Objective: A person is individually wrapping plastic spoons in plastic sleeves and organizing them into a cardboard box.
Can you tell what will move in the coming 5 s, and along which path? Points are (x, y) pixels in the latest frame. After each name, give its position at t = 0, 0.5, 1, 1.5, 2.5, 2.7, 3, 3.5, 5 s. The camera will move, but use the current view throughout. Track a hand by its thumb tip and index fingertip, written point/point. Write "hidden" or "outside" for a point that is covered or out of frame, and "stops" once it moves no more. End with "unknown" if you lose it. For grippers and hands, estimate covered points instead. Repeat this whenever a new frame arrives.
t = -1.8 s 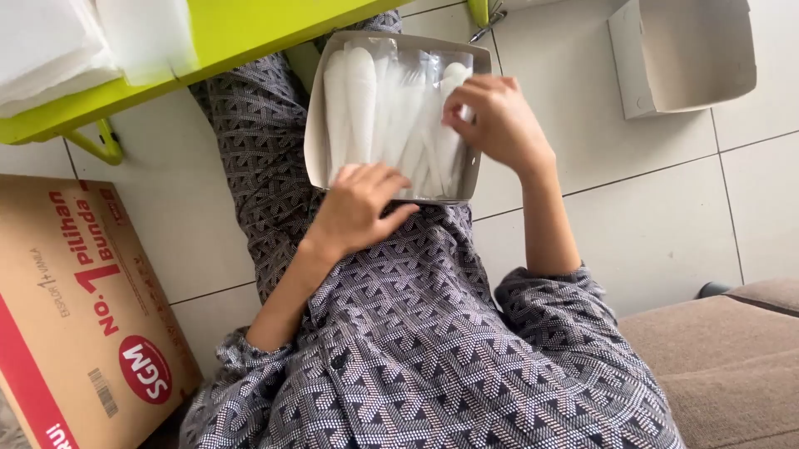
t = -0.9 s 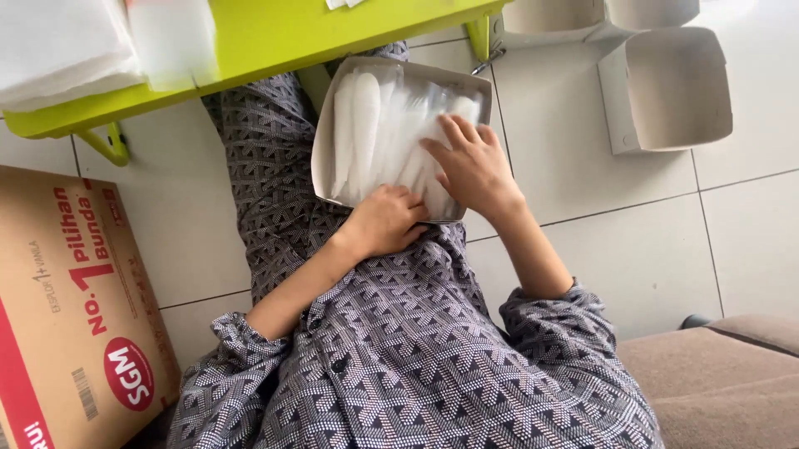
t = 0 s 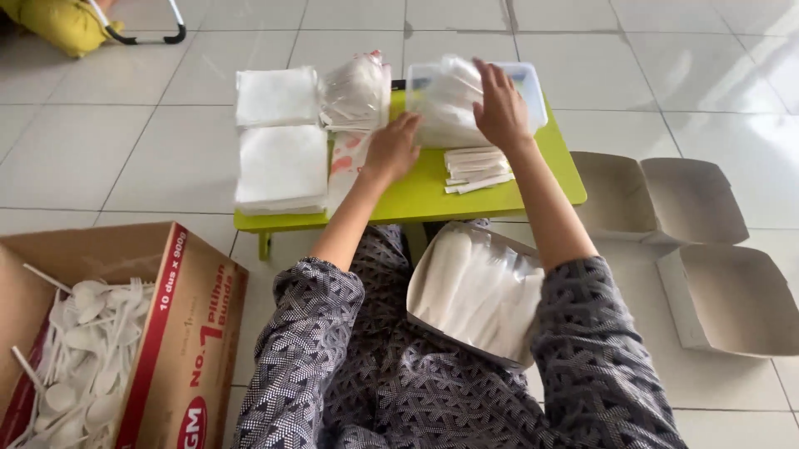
spoon in clear plastic sleeve: hidden (463, 79) (496, 63) (465, 109) (395, 288) (388, 288) (416, 302) (424, 305) (455, 336)
paper-wrapped toothpick: hidden hidden hidden hidden (497, 152) (507, 208) (497, 273) (485, 304) hidden
left hand: (415, 144)/(419, 113) (422, 147)/(426, 118) (421, 156)/(424, 116) (448, 94)/(435, 70) (390, 282)/(390, 277) (390, 286)/(391, 279) (421, 298)/(422, 290) (430, 305)/(432, 296) (453, 333)/(453, 325)
right hand: (479, 104)/(476, 58) (474, 105)/(483, 75) (502, 69)/(494, 71) (470, 88)/(470, 102) (515, 161)/(516, 159) (535, 216)/(537, 212) (525, 283)/(528, 279) (515, 306)/(521, 299) (507, 351)/(477, 330)

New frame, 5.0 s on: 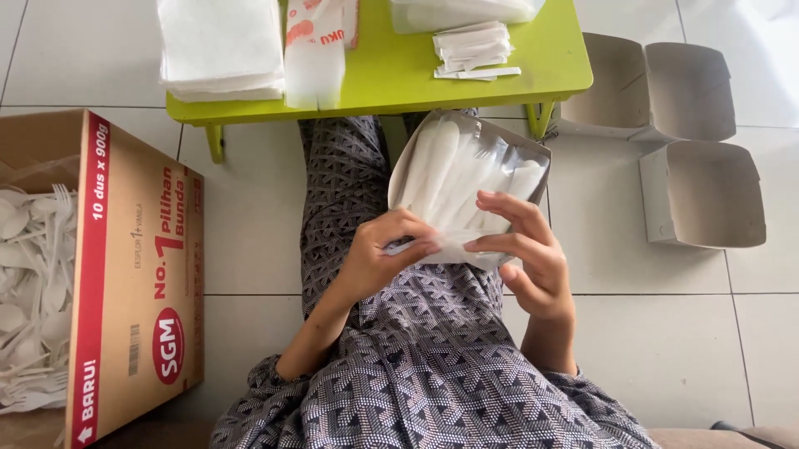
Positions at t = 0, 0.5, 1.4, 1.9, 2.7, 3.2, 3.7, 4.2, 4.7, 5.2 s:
cardboard tray of wrapped spoons: (469, 185) (469, 185) (469, 185) (475, 166) (455, 159) stops
spoon in clear plastic sleeve: (449, 247) (462, 235) (516, 143) (500, 150) (464, 160) stops
spoon in clear plastic sleeve: hidden hidden hidden hidden hidden outside outside outside (401, 174) (414, 183)
paper-wrapped toothpick: (491, 72) (491, 72) (491, 72) (491, 72) (491, 72) (491, 72) (491, 72) (487, 75) (484, 77) (500, 48)
left hand: (437, 247)/(437, 239) (447, 239)/(447, 227) (479, 246)/(496, 253) (478, 257)/(481, 229) (476, 249)/(482, 227) outside outside (374, 8)/outside (385, 181)/(388, 172) (410, 184)/(415, 178)
right hand: (500, 264)/(466, 243) (461, 271)/(447, 221) (532, 134)/(547, 73) (517, 143)/(526, 101) (487, 99)/(489, 61) outside outside outside (506, 78)/(515, 75) (528, 55)/(527, 57)

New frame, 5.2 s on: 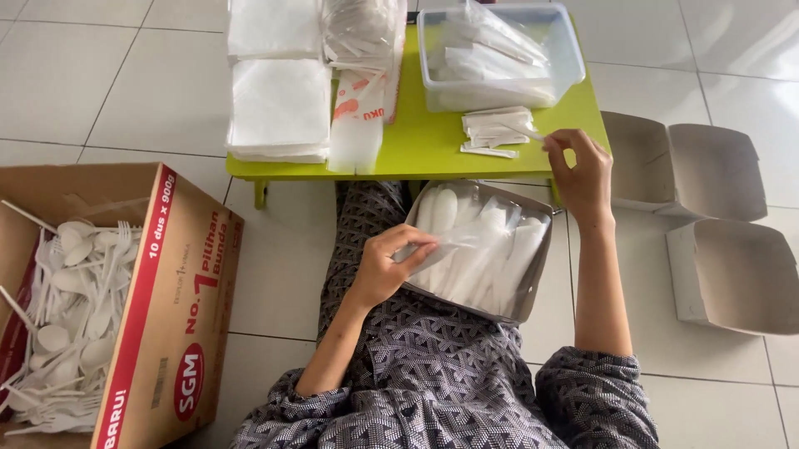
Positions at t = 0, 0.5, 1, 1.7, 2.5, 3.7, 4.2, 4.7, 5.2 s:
spoon in clear plastic sleeve: (437, 248) (434, 237) (427, 240) (431, 240) (429, 249) (394, 223) (466, 233) (453, 215) (441, 220)
paper-wrapped toothpick: (522, 131) (485, 198) (478, 218) (488, 217) (444, 241) hidden hidden hidden hidden
left hand: (434, 249)/(438, 243) (412, 248)/(414, 241) (412, 252)/(414, 246) (414, 253)/(417, 248) (429, 258)/(427, 253) (391, 240)/(391, 231) (456, 279)/(470, 267) (420, 245)/(410, 220) (431, 247)/(421, 234)
right hand: (548, 138)/(547, 140) (517, 191)/(516, 189) (508, 206)/(509, 203) (522, 216)/(523, 213) (467, 234)/(462, 233) (469, 251)/(455, 220) (501, 219)/(537, 183) (497, 189)/(488, 165) (466, 201)/(471, 168)

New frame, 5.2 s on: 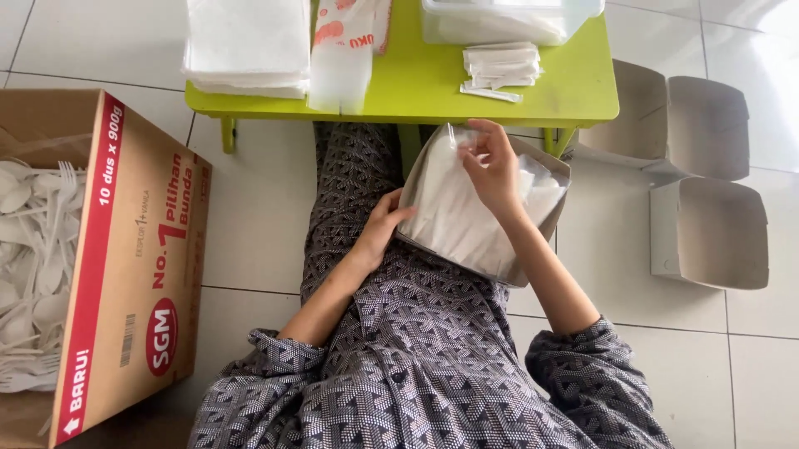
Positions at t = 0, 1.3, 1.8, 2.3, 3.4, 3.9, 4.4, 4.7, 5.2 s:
cardboard tray of wrapped spoons: (483, 205) (450, 229) (463, 223) (466, 233) (502, 228) stops
spoon in clear plastic sleeve: (438, 177) (454, 199) stops
spoon in clear plastic sleeve: hidden hidden hidden outside (481, 147) (491, 195) (419, 219) (409, 229) (424, 243)
paper-wrapped toothpick: (491, 94) (491, 94) (491, 94) (491, 94) (491, 94) (491, 94) (494, 100) (501, 112) (535, 221)
left hand: (421, 207)/(409, 191) (389, 261)/(377, 219) (362, 237)/(377, 202) (391, 223)/(378, 189) (431, 214)/(400, 139) (497, 222)/(479, 164) (429, 216)/(427, 210) (410, 217)/(409, 214) (419, 237)/(421, 213)
right hand: (461, 157)/(469, 119) (523, 128)/(527, 105) (531, 33)/(540, 15) (434, 3)/outside (520, 85)/(507, 80) (519, 164)/(515, 155) (521, 115)/(518, 100) (527, 111)/(526, 106) (572, 236)/(563, 230)

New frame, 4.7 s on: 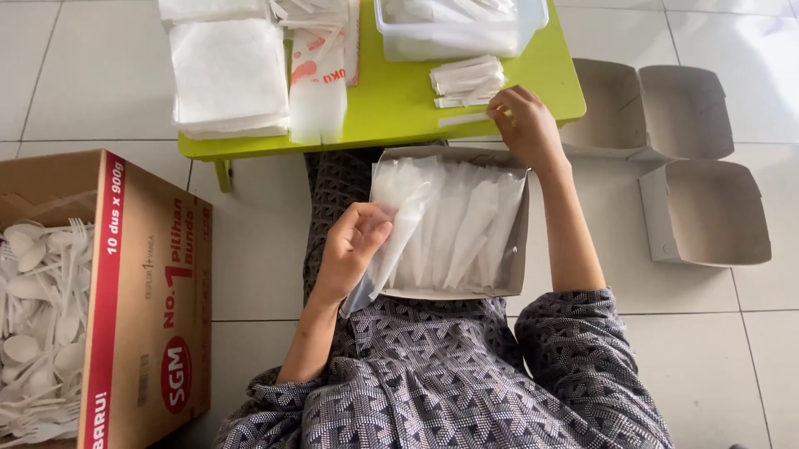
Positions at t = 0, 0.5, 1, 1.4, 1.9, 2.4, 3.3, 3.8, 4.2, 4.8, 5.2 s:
cardboard tray of wrapped spoons: (449, 223) (449, 223) (449, 223) (449, 223) (449, 223) (449, 223) (449, 223) (449, 223) (449, 223) (449, 223) (433, 201)
spoon in clear plastic sleeve: (390, 237) (405, 250) (423, 254) (425, 269) (420, 272) (395, 262) (465, 289) (494, 201) (461, 227) (443, 228) (427, 204)
paper-wrapped toothpick: (467, 118) (504, 215) (468, 239) (440, 259) hidden hidden hidden hidden hidden hidden hidden
left hand: (388, 226)/(388, 223) (398, 243)/(398, 221) (410, 258)/(416, 240) (418, 277)/(423, 257) (425, 285)/(429, 260) (402, 270)/(400, 241) (473, 281)/(497, 310) (490, 355)/(493, 355) (436, 236)/(424, 187) (435, 206)/(435, 195) (422, 167)/(422, 161)
right hand: (490, 115)/(489, 110) (541, 225)/(532, 220) (518, 236)/(503, 240) (450, 262)/(462, 254) (420, 287)/(421, 250) (396, 289)/(401, 244) (497, 289)/(492, 257) (517, 170)/(520, 165) (494, 201)/(492, 189) (457, 219)/(469, 210) (452, 260)/(457, 202)

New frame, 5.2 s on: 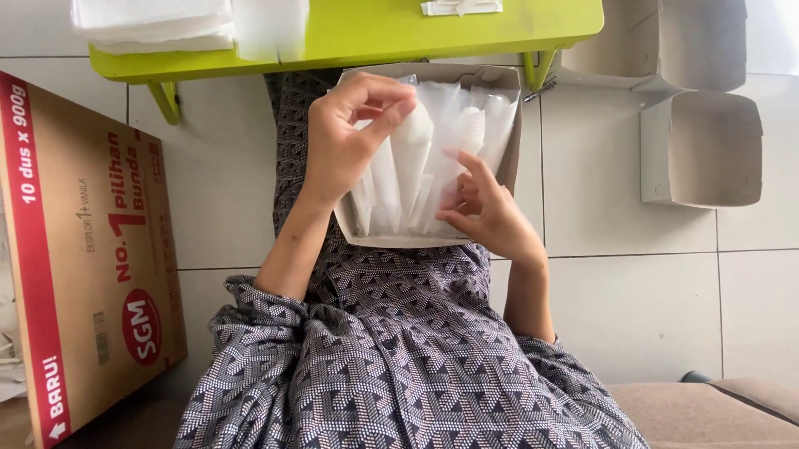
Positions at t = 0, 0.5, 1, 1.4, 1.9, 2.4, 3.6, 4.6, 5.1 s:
cardboard tray of wrapped spoons: (427, 156) (436, 157) (439, 165) (435, 167) (424, 181) stops
spoon in clear plastic sleeve: (415, 152) (430, 152) (434, 166) (428, 163) (422, 175) stops
spoon in clear plastic sleeve: hidden hidden hidden hidden hidden outside outside outside (434, 108)
left hand: (411, 108)/(412, 99) (433, 92)/(445, 70) (442, 110)/(445, 76) (441, 84)/(435, 75) (425, 4)/outside outside outside outside (415, 139)/(413, 101)
right hand: (440, 218)/(450, 151) (446, 224)/(465, 149) (445, 234)/(468, 154) (438, 240)/(452, 166) (479, 195)/(454, 159) outside outside outside (476, 68)/(449, 17)

